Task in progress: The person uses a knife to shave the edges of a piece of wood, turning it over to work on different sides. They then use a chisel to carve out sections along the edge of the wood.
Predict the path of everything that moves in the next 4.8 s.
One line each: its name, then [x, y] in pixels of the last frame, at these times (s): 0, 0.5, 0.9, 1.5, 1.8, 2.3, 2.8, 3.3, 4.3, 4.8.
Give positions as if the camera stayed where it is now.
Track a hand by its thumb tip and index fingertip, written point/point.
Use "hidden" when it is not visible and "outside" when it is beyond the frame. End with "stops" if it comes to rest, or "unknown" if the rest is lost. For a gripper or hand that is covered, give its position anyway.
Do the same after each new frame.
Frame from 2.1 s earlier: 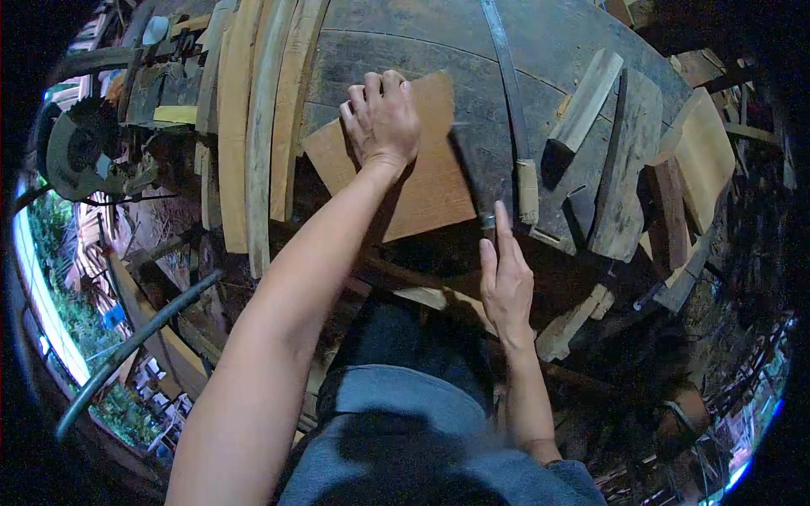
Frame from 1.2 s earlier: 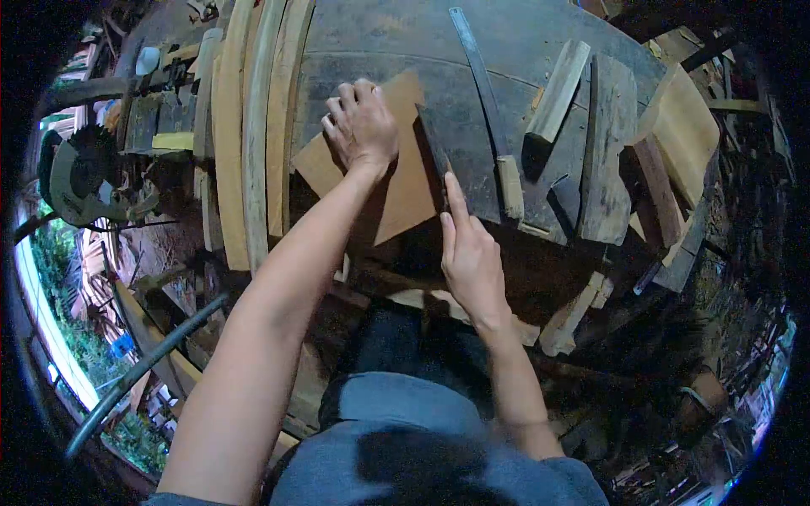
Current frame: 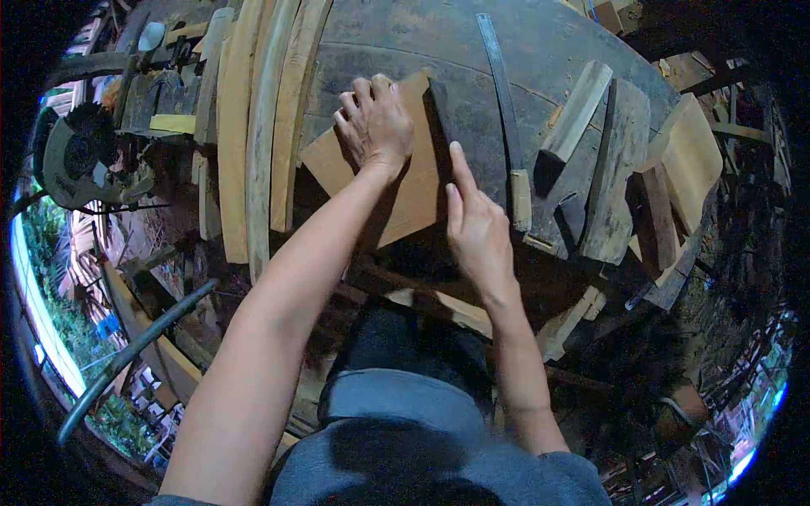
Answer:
square brown wooden board: [386, 159] [389, 158] [390, 154] [388, 152] [385, 152] [387, 150] [386, 148] [385, 148] [390, 172] [387, 178]
flat-tipped knife with wooden handle: [452, 152] [452, 157] [447, 147] [446, 141] [440, 129] [435, 109] [438, 121] [440, 119] [471, 195] [467, 192]
left hand: [395, 90]/[384, 90] [391, 86]/[380, 84] [390, 82]/[378, 82] [387, 81]/[374, 81] [387, 79]/[373, 81] [385, 75]/[374, 77] [381, 73]/[368, 77] [377, 78]/[366, 81] [402, 105]/[394, 102] [414, 106]/[400, 106]
right hand: [453, 198]/[461, 152] [444, 200]/[457, 154] [444, 187]/[451, 143] [442, 174]/[448, 131] [437, 159]/[444, 118] [438, 150]/[442, 108] [441, 161]/[443, 118] [444, 159]/[446, 117] [469, 230]/[477, 186] [464, 221]/[476, 179]

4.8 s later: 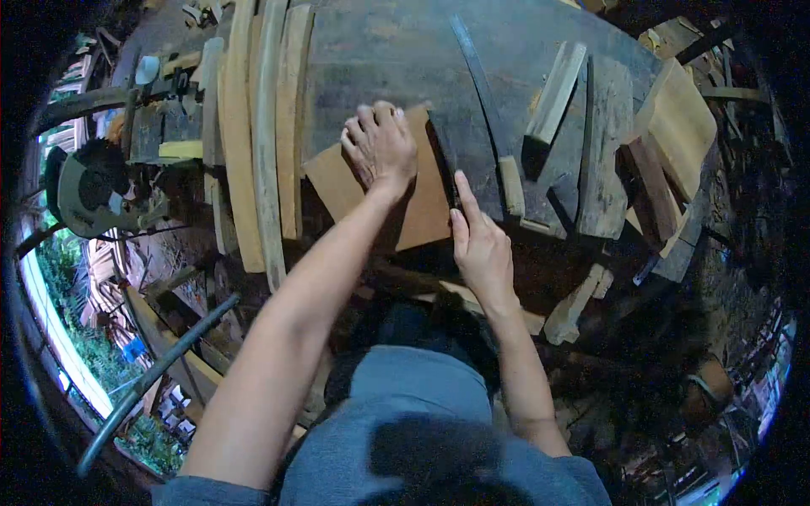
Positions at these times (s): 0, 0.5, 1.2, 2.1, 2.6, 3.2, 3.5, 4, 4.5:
flat-tipped knife with wooden handle: [456, 183] [460, 170] [465, 154] [469, 166] [461, 181] [451, 200] [451, 209] [454, 222] [470, 280]
right hand: [456, 211]/[463, 170] [466, 198]/[467, 160] [475, 187]/[470, 148] [477, 200]/[474, 163] unknown

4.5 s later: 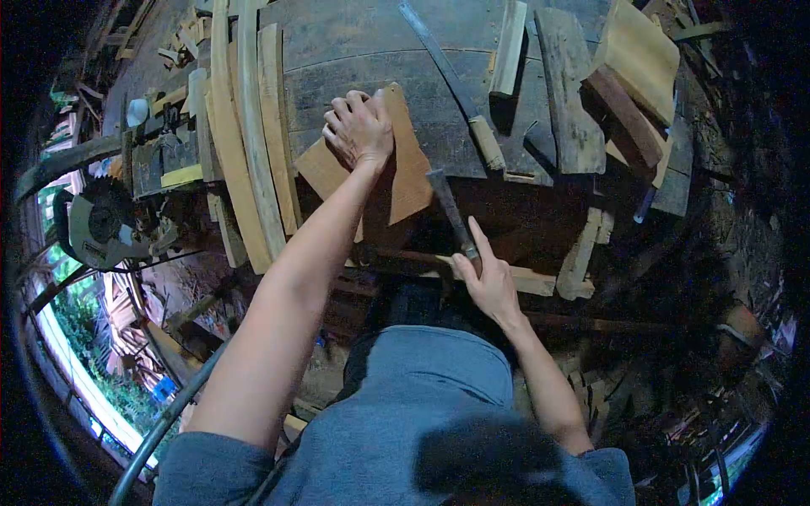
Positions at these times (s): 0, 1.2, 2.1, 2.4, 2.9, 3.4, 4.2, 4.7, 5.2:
square brown wooden board: [367, 156] [363, 162] [385, 159] [384, 157] stops
flat-tipped knife with wooden handle: [464, 238] [471, 187] [460, 258] [447, 255] [445, 262] [444, 269] [441, 268] [441, 271] [442, 256]
left hand: [380, 95]/[360, 98] [378, 203]/[400, 178] [405, 116]/[384, 89] [409, 115]/[391, 90] [407, 113]/[388, 90] [410, 114]/[394, 90] [411, 113]/[394, 89] [405, 108]/[386, 84] [405, 108]/[385, 85]
right hand: [456, 253]/[465, 220] [460, 204]/[477, 194] [467, 275]/[462, 270] [446, 265]/[443, 259] [445, 271]/[436, 270] [444, 271]/[436, 277] [440, 270]/[437, 272] [440, 277]/[436, 281] [441, 263]/[437, 267]

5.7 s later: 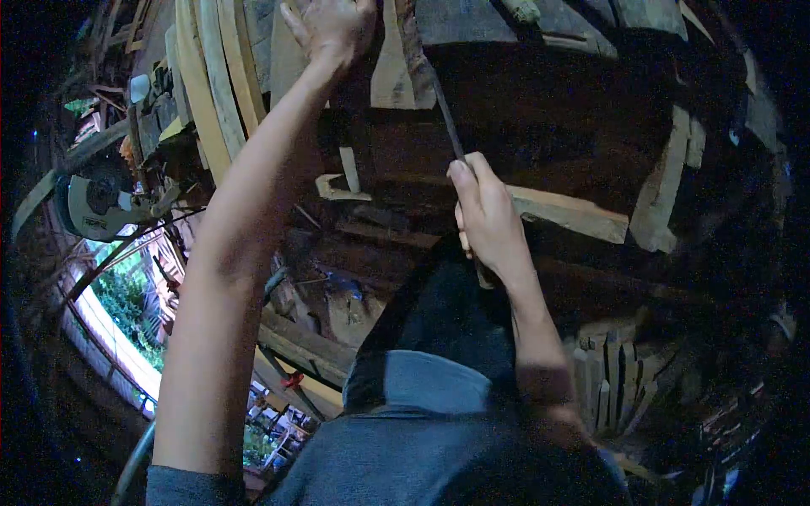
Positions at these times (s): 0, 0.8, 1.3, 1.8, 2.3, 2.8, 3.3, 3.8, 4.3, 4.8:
square brown wooden board: [352, 46] [352, 44] [353, 41] [352, 44] [350, 47] [347, 42] [342, 40] [342, 33] stops
flat-tipped knife with wooden handle: [459, 159] [455, 141] [461, 204] [453, 196] [454, 158] [459, 189] [447, 167] [442, 154] [441, 170] [441, 178]
left hand: outside outside [407, 11]/outside [403, 1]/outside outside outside outside outside stops
right hand: [458, 176]/[460, 190] [454, 154]/[456, 167] [464, 207]/[448, 225] [453, 202]/[442, 222] [458, 165]/[444, 193] [455, 187]/[454, 205] [443, 176]/[444, 192] [441, 164]/[439, 186] [438, 164]/[441, 185] [439, 180]/[438, 202]

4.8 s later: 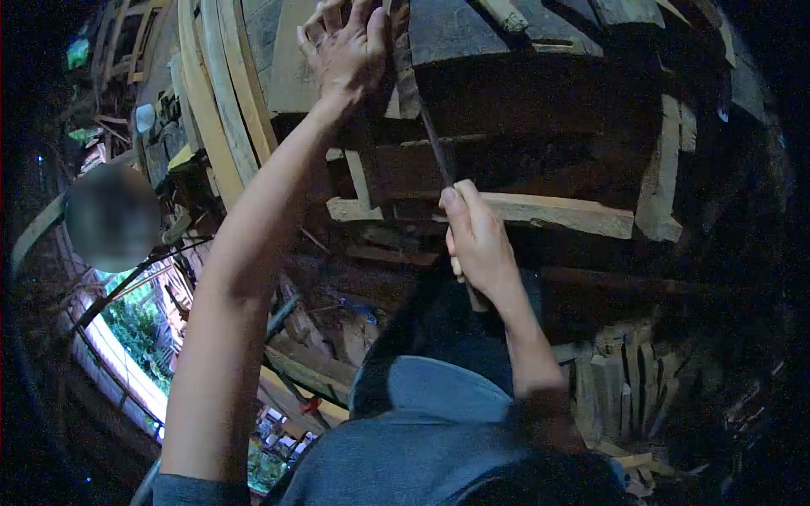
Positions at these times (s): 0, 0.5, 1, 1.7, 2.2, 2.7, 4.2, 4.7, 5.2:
flat-tipped knife with wooden handle: [451, 188] [450, 183] [442, 201] [448, 171] [423, 199] [423, 202] [413, 187] [415, 192] [414, 171]
left hand: [377, 14]/outside [379, 11]/outside [380, 12]/outside [383, 20]/outside outside outside [374, 7]/outside stops
right hand: [449, 190]/[449, 212] [451, 188]/[448, 211] [442, 196]/[432, 224] [445, 184]/[451, 194] [419, 199]/[419, 214] [419, 193]/[417, 215] [406, 196]/[402, 216] [408, 186]/[408, 211] [408, 174]/[406, 197]

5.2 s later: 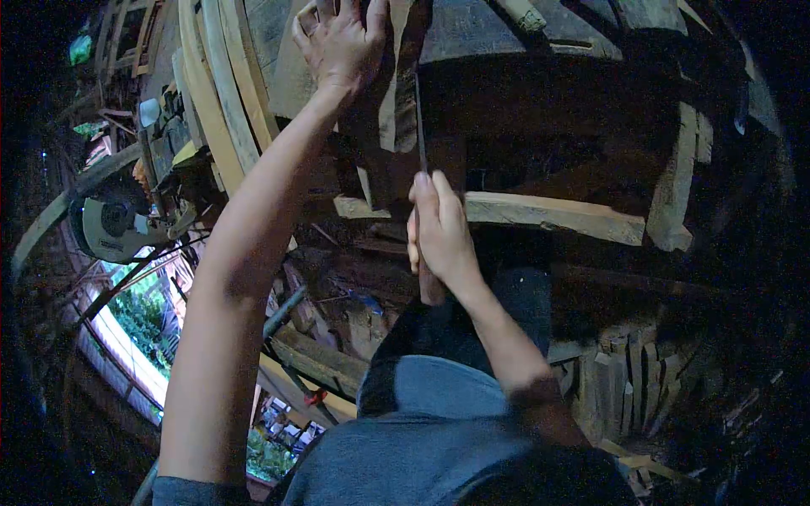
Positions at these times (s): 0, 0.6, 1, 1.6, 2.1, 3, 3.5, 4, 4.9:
flat-tipped knife with wooden handle: [424, 175] [426, 183] [427, 182] [425, 183] [433, 217] [432, 187] [435, 209] [436, 206] [430, 200]
right hand: [417, 178]/[415, 201] [421, 186]/[421, 208] [427, 193]/[421, 219] [423, 195]/[421, 216] [428, 223]/[435, 234] [426, 201]/[431, 208] [428, 207]/[433, 217] [433, 211]/[437, 229] [427, 199]/[421, 221]

